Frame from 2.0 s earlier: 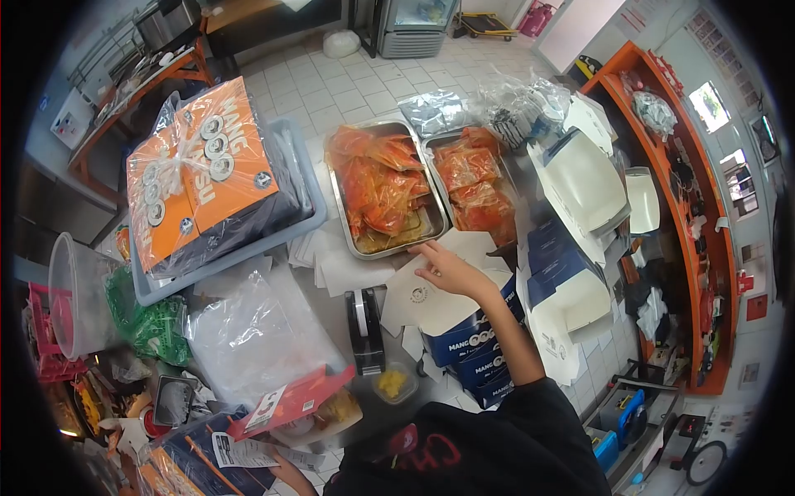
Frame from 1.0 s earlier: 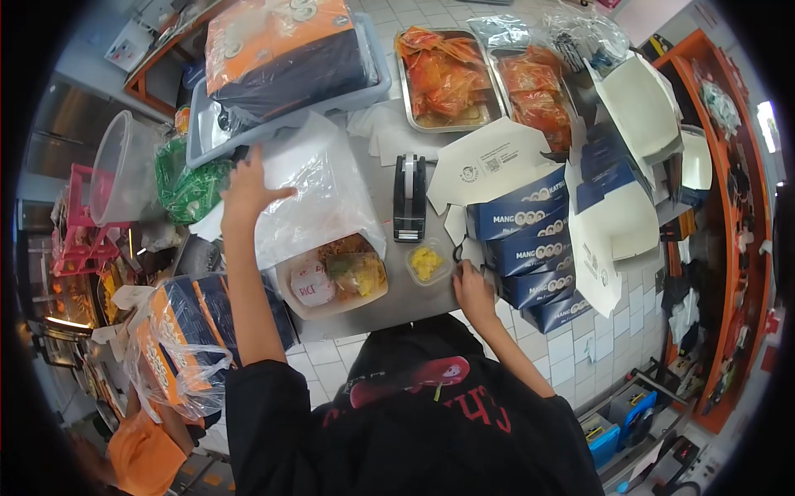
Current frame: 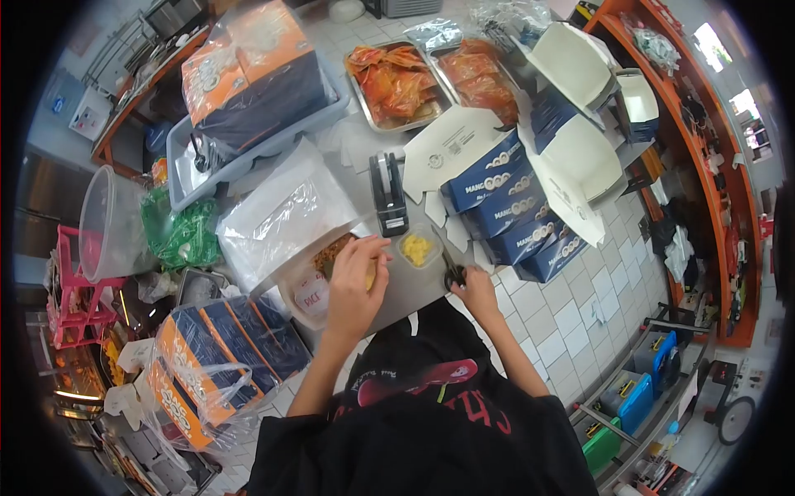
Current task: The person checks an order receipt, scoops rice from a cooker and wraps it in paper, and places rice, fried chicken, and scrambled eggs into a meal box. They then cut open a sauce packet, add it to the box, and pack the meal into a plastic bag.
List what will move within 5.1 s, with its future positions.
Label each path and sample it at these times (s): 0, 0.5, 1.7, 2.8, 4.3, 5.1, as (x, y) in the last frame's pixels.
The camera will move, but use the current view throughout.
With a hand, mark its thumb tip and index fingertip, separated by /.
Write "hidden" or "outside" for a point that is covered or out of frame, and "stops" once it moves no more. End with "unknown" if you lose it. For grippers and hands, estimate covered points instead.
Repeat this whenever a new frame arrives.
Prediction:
black-handled scissors: (450, 265) (593, 209) (636, 155) (534, 106) (488, 70) (487, 67)
left hand: (382, 260)/(386, 247) (448, 51)/(445, 51) (459, 57)/(458, 49) (472, 17)/(474, 15) (476, 11)/(476, 12) (483, 14)/(482, 14)
right hand: (456, 284)/(467, 276) (598, 229)/(601, 212) (627, 139)/(636, 143) (550, 95)/(557, 90) (488, 65)/(503, 62) (485, 60)/(499, 56)

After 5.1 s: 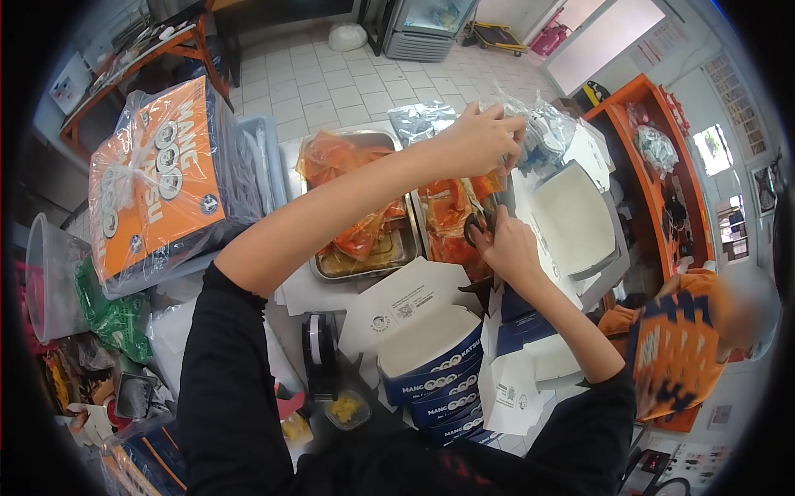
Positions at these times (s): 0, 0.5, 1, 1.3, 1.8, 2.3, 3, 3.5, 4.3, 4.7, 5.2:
black-handled scissors: (475, 213) (479, 210) (459, 261) (311, 298) (279, 285) stops
orange sauce packet: (489, 184) (502, 186) (431, 311) outside (228, 475) hidden hidden hidden hidden hidden hidden
red meal box: (292, 422) (292, 422) (292, 422) (292, 422) (292, 422) (270, 415) (275, 421) (278, 421) (284, 432) (289, 432) (284, 428)
left hand: (499, 166)/(498, 166) (512, 169)/(510, 163) (474, 274)/(472, 240) outside (223, 476)/(214, 467) (241, 443)/(208, 437) (255, 454)/(224, 440) (228, 457)/(222, 442) (234, 464)/(241, 456) (250, 462)/(229, 447) (277, 461)/(272, 452)
right hand: (475, 229)/(496, 225) (478, 224)/(498, 223) (468, 300)/(487, 292) (324, 342)/(340, 328) (258, 398)/(264, 376) (282, 438)/(278, 414) (283, 443)/(280, 422) (286, 433)/(285, 416) (288, 440)/(300, 431) (302, 437)/(295, 416) (307, 454)/(274, 449)

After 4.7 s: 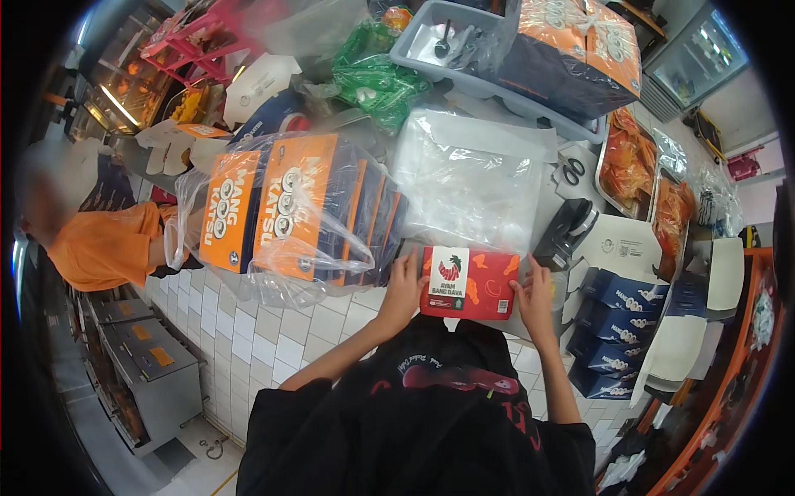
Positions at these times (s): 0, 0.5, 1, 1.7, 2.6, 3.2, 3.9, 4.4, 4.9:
red meal box: (470, 283) (468, 277) (466, 276) (468, 283) (477, 287) (485, 296) stops
small clear tub of scrambled egg: (549, 289) (549, 289) (540, 294) (470, 167) stops
left hand: (430, 277)/(421, 250) (449, 297)/(477, 278) (453, 306)/(481, 301) (451, 311)/(480, 305) (466, 319)/(489, 304) (472, 299)/(479, 267) (457, 193)/(460, 172) (443, 207)/(462, 188) (491, 202)/(494, 188)
right hand: (513, 283)/(525, 261) (487, 307)/(480, 277) (518, 300)/(540, 277) (469, 189)/(492, 153) (517, 322)/(520, 322) (546, 281)/(555, 279) (477, 190)/(478, 186) (499, 196)/(495, 174) (506, 184)/(506, 174)

